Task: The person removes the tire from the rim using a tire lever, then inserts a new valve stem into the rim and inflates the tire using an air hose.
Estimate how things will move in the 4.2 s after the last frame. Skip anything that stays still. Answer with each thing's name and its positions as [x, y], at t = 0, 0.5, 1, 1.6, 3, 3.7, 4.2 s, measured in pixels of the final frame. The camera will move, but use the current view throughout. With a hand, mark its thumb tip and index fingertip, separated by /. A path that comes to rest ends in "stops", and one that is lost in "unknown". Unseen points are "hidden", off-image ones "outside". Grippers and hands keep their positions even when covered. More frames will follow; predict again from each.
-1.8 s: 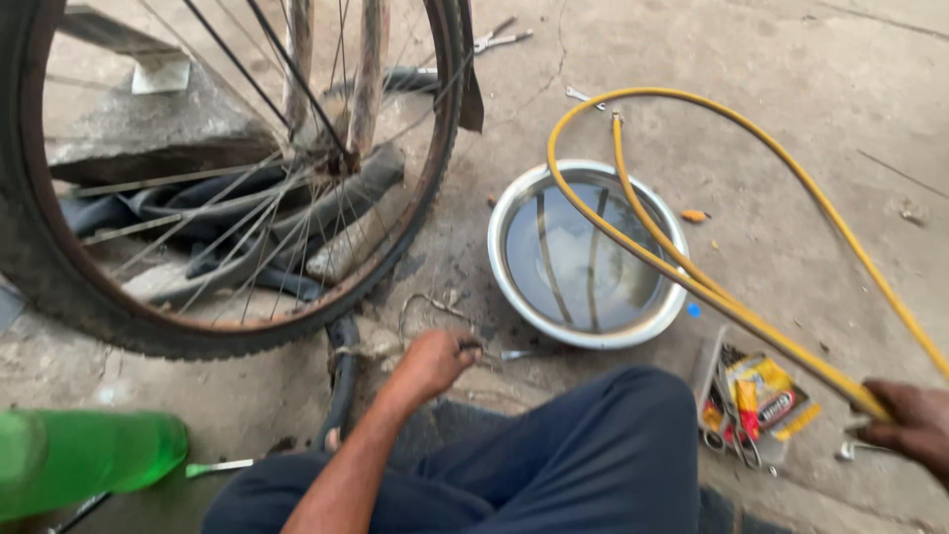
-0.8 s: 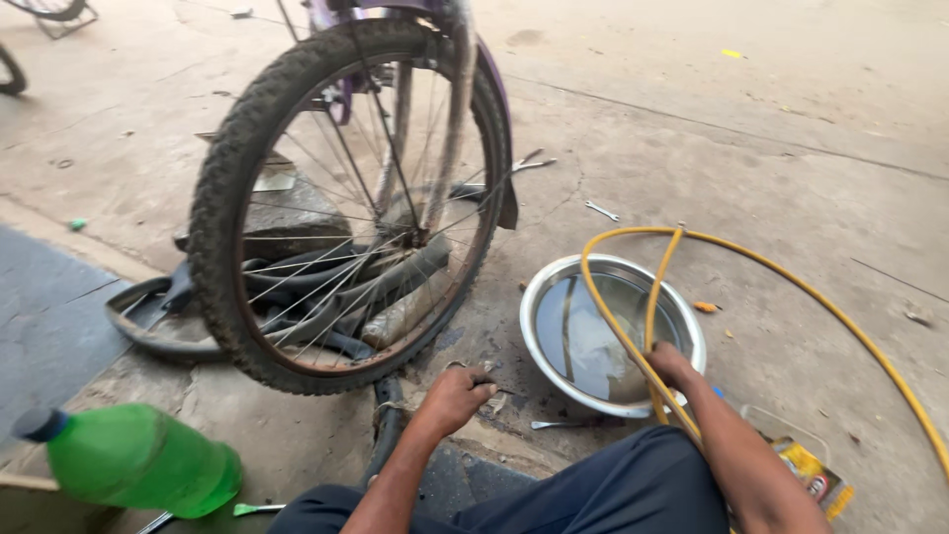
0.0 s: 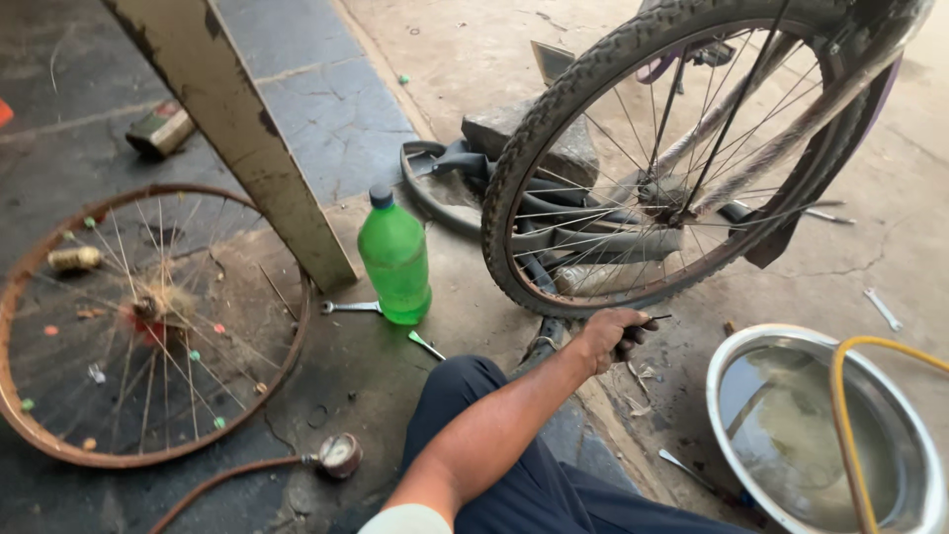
yellow air hose: [845, 430] [632, 384] [793, 289] stops
bicycle wheel with knobby black tire: [660, 166] [660, 166] [660, 166] [612, 186] [642, 171] [659, 157] [661, 155]
small thin valve stem: [658, 317] [669, 301] [679, 285] hidden [519, 234] [515, 231] hidden
left hand: [649, 313]/[659, 325] [621, 279]/[630, 275] [663, 294]/[661, 306] [527, 210]/[517, 199] [500, 198]/[489, 194] [504, 193]/[487, 190] [520, 207]/[546, 204]
right hand: [890, 427]/[885, 431] [686, 391]/[681, 395] [676, 282]/[672, 283] [638, 273]/[648, 277] [523, 234]/[516, 227] [513, 229]/[509, 237] [536, 255]/[534, 227]

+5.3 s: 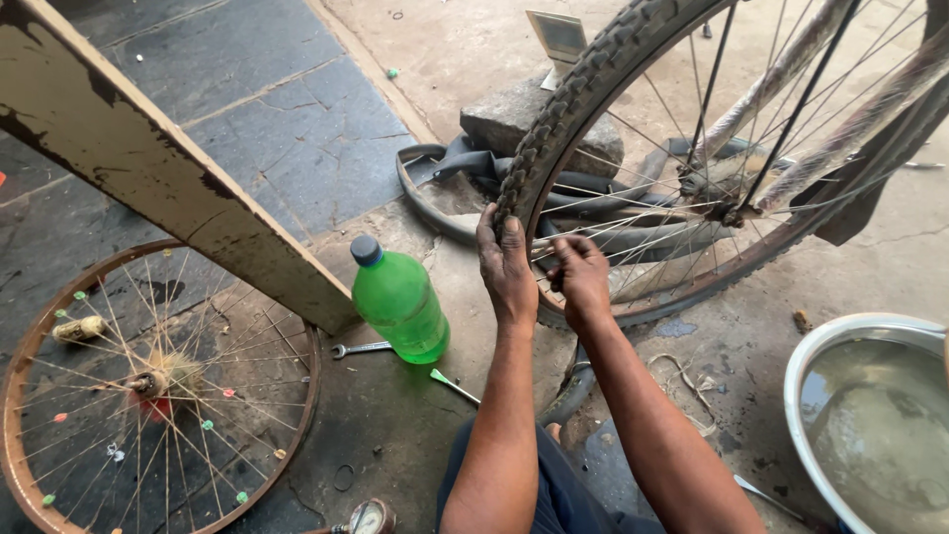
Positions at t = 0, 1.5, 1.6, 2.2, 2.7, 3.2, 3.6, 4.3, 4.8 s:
yellow air hose: outside outside outside outside outside outside outside [617, 340] [636, 416]
bicycle wheel with knobby black tire: [704, 156] [704, 164] [702, 162] [704, 164] [705, 166] [683, 209] [624, 285] [674, 239] [688, 215]
left hand: [510, 223]/[492, 205] [510, 222]/[494, 205] [509, 222]/[496, 205] [508, 223]/[496, 206] [528, 223]/[495, 207] [530, 230]/[500, 218] [558, 279]/[531, 261] [499, 223]/[542, 219] [501, 224]/[572, 227]
right hand: [553, 241]/[548, 248] [545, 242]/[537, 251] [544, 241]/[538, 256] [537, 245]/[534, 252] [537, 249]/[532, 251] [615, 297]/[610, 291] [672, 439]/[695, 435] [606, 338]/[606, 339] [600, 302]/[573, 312]

